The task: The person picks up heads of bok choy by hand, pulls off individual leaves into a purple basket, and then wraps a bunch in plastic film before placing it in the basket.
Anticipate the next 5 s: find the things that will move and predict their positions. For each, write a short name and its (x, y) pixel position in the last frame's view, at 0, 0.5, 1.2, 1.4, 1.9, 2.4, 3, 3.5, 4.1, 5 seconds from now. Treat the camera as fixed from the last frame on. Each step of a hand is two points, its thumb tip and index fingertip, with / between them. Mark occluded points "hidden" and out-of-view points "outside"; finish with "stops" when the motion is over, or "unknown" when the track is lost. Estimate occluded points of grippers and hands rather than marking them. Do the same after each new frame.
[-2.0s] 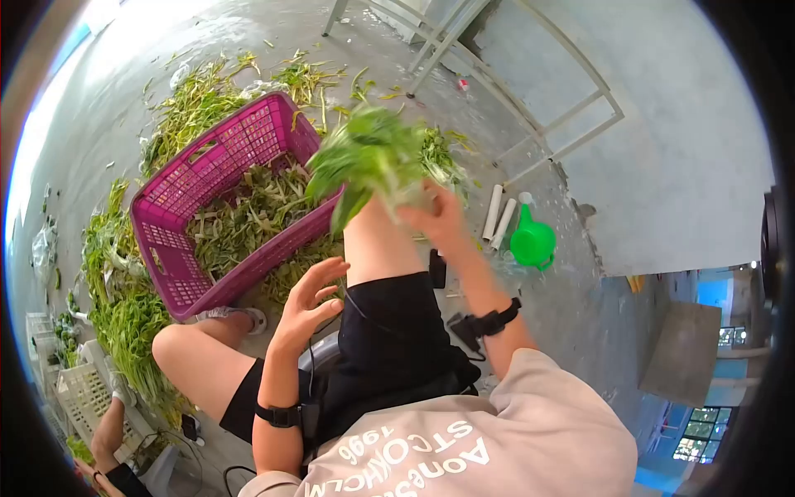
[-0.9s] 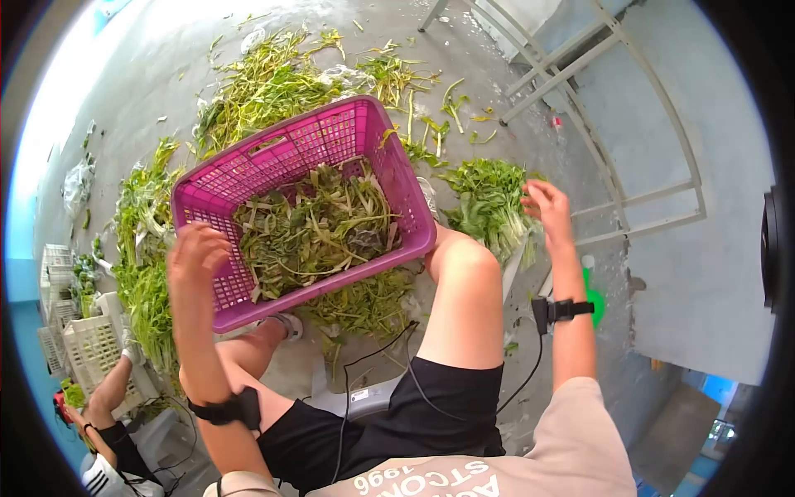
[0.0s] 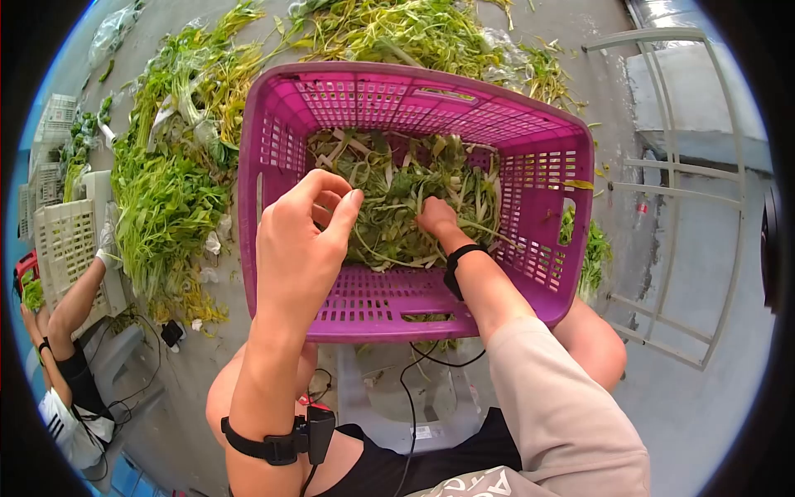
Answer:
handful of loose bok choy stalks: hidden hidden (493, 212) (542, 231) (522, 223) (534, 227) (557, 225) (563, 240) (450, 259) (561, 266)
bunch of bok choy leaves: hidden hidden hidden hidden hidden (433, 198) (444, 228) (381, 65) (604, 367) (480, 168)
left hand: (357, 195)/(346, 198) (402, 209)/(385, 206) (418, 197)/(402, 200) (491, 229)/(479, 255) (510, 231)/(502, 210) (443, 232)/(447, 205) (433, 235)/(424, 215) (354, 138)/(365, 129) (564, 353)/(577, 349) (455, 206)/(460, 192)
right hand: (416, 220)/(426, 217) (410, 233)/(416, 196) (497, 224)/(477, 198) (557, 269)/(531, 227) (527, 255)/(509, 220) (536, 230)/(517, 209) (550, 230)/(538, 204) (563, 234)/(542, 213) (468, 294)/(464, 276) (565, 254)/(543, 239)

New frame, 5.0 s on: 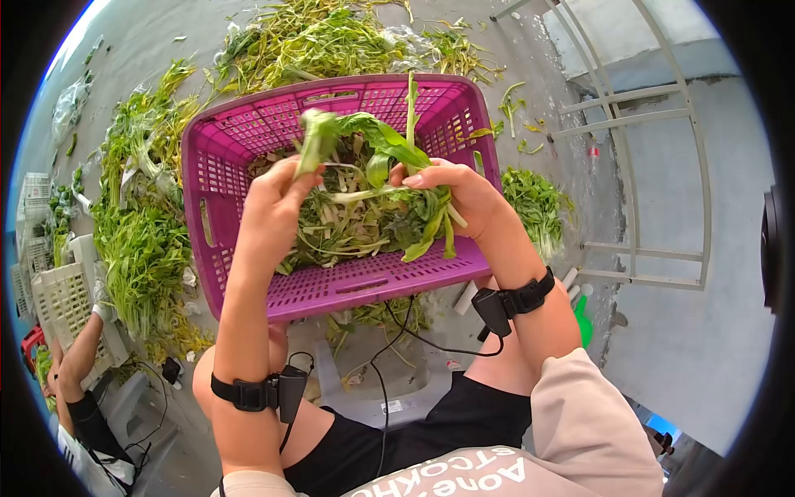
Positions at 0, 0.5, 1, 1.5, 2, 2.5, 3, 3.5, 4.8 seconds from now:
handful of loose bok choy stalks: (420, 193) (422, 186) (427, 165) (402, 174) (384, 193) (396, 189) (401, 185) (395, 183) (385, 198)
bunch of bok choy leaves: (325, 139) (368, 160) (301, 159) (307, 177) (344, 156) (351, 162) (334, 141) (324, 140) (303, 150)
left hand: (310, 173)/(318, 162) (368, 189)/(370, 195) (316, 174)/(321, 168) (324, 162)/(325, 172) (363, 197)/(360, 174) (364, 206)/(357, 185) (357, 188)/(348, 173) (353, 181)/(344, 170) (340, 166)/(330, 162)
right hand: (416, 180)/(395, 175) (408, 156)/(392, 156) (414, 147)/(405, 148) (407, 150)/(377, 158) (387, 167)/(364, 164) (400, 159)/(377, 163) (406, 153)/(389, 155) (390, 164)/(380, 162) (375, 184)/(372, 174)

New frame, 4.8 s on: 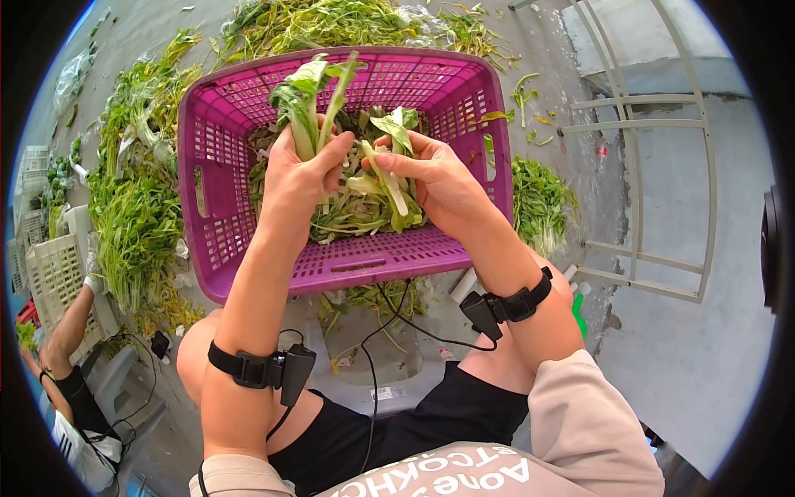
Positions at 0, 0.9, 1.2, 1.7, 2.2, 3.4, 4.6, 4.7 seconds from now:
handful of loose bok choy stalks: (391, 171) (400, 154) (402, 151) (398, 151) (411, 145) (401, 163) hidden hidden
bunch of bok choy leaves: (306, 114) (284, 124) (263, 126) (335, 166) (278, 141) (332, 129) (338, 132) (343, 131)
left hand: (345, 134)/(334, 129) (298, 109)/(304, 120) (277, 110)/(281, 119) (356, 139)/(356, 154) (299, 137)/(300, 130) (372, 152)/(365, 151) (354, 150)/(344, 160) (357, 147)/(350, 160)
right hand: (382, 155)/(379, 145) (410, 133)/(403, 128) (414, 131)/(411, 127) (402, 129)/(404, 128) (416, 124)/(417, 122) (394, 140)/(383, 133) (379, 168)/(379, 135) (369, 174)/(367, 154)

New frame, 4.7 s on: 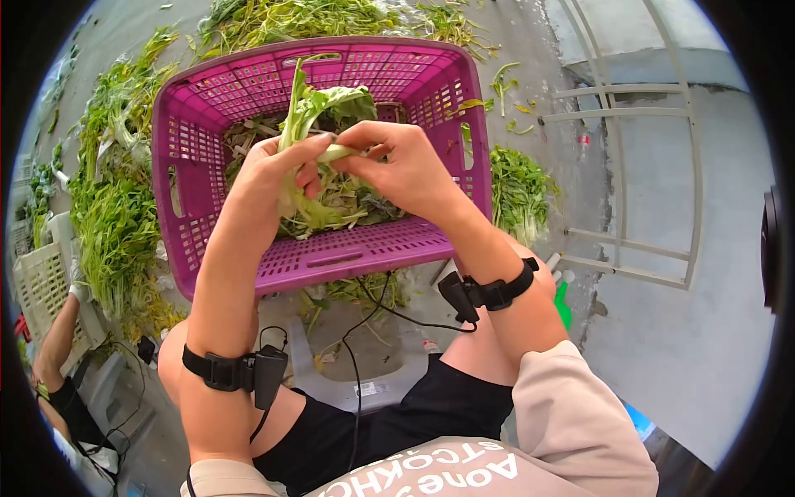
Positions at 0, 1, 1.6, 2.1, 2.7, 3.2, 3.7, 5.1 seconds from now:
handful of loose bok choy stalks: hidden (357, 174) (372, 210) (370, 207) (381, 195) (365, 143) hidden hidden
bunch of bok choy leaves: (311, 122) (258, 101) (337, 130) (351, 140) (330, 130) (247, 138) (280, 152) (187, 153)
left hand: (324, 138)/(318, 152) (289, 110)/(291, 112) (319, 176)/(320, 154) (320, 186)/(341, 160) (296, 166)/(301, 149) (261, 122)/(270, 127) (299, 138)/(302, 140) (192, 148)/(199, 146)
right hand: (337, 165)/(336, 145) (338, 166)/(335, 175) (337, 170)/(334, 200) (355, 163)/(335, 168) (351, 152)/(339, 157) (387, 114)/(367, 90) (332, 152)/(327, 152) (322, 190)/(318, 185)

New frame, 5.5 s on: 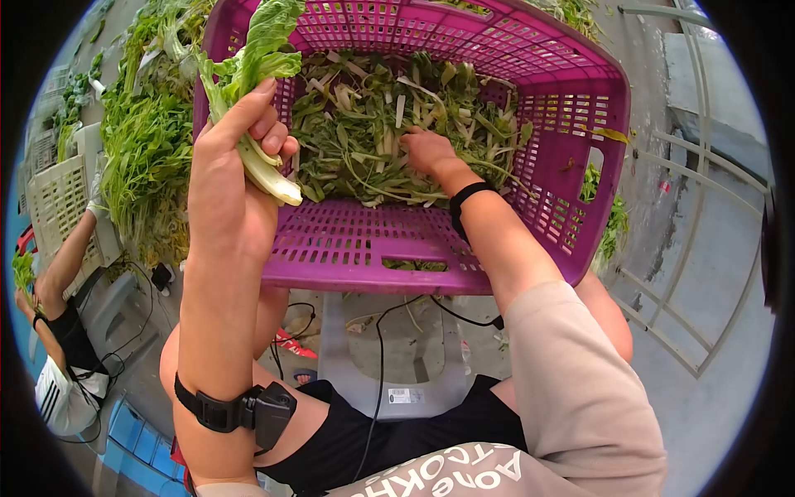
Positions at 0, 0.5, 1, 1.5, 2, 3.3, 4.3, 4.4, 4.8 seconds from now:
bunch of bok choy leaves: (255, 99) (256, 103) (250, 111) (242, 119) (252, 121) (255, 126) (344, 125) (367, 129) (403, 141)
broad bok choy leaves with white stems: hidden hidden hidden hidden hidden hidden (520, 167) (517, 147) (515, 155)
left hand: (263, 89)/(280, 83) (268, 92)/(276, 90) (266, 95)/(267, 101) (264, 99)/(255, 110) (276, 99)/(268, 110) (282, 103)/(277, 103) (377, 140)/(361, 137) (392, 138)/(384, 135) (440, 163)/(432, 162)
right hand: (413, 153)/(408, 142) (402, 141)/(409, 139) (436, 126)/(448, 130) (401, 151)/(417, 140) (408, 156)/(417, 152) (375, 151)/(384, 153) (544, 198)/(512, 174) (521, 214)/(505, 187) (513, 199)/(497, 185)

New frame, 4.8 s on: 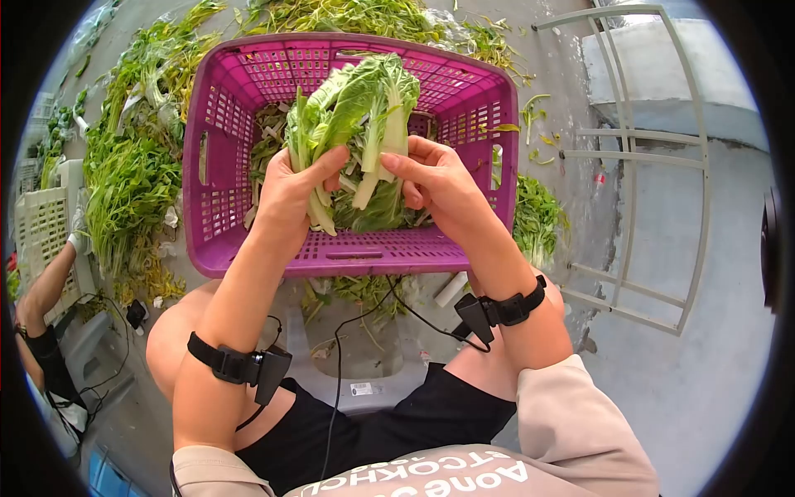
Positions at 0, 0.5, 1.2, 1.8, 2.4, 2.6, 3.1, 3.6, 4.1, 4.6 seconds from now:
bunch of bok choy leaves: (318, 137) (317, 145) (258, 102) (328, 131) (317, 141) (319, 147) (312, 149) (307, 145) (314, 163) (314, 123)
broad bok choy leaves with white stems: (385, 134) (371, 135) (400, 140) (392, 143) (366, 147) (371, 150) (369, 157) (368, 165) (365, 177) (378, 220)
left hand: (338, 145)/(338, 149) (357, 154)/(348, 142) (263, 105)/(261, 96) (349, 156)/(353, 141) (350, 157)/(339, 141) (339, 166)/(340, 146) (332, 172)/(333, 143) (330, 165)/(331, 144) (333, 193)/(330, 163) (324, 182)/(314, 158)
right hand: (385, 158)/(381, 159) (369, 168)/(369, 162) (395, 161)/(399, 154) (383, 165)/(386, 155) (352, 188)/(356, 161) (354, 180)/(357, 153) (355, 186)/(354, 158) (360, 180)/(355, 153) (350, 184)/(350, 162) (356, 239)/(364, 218)

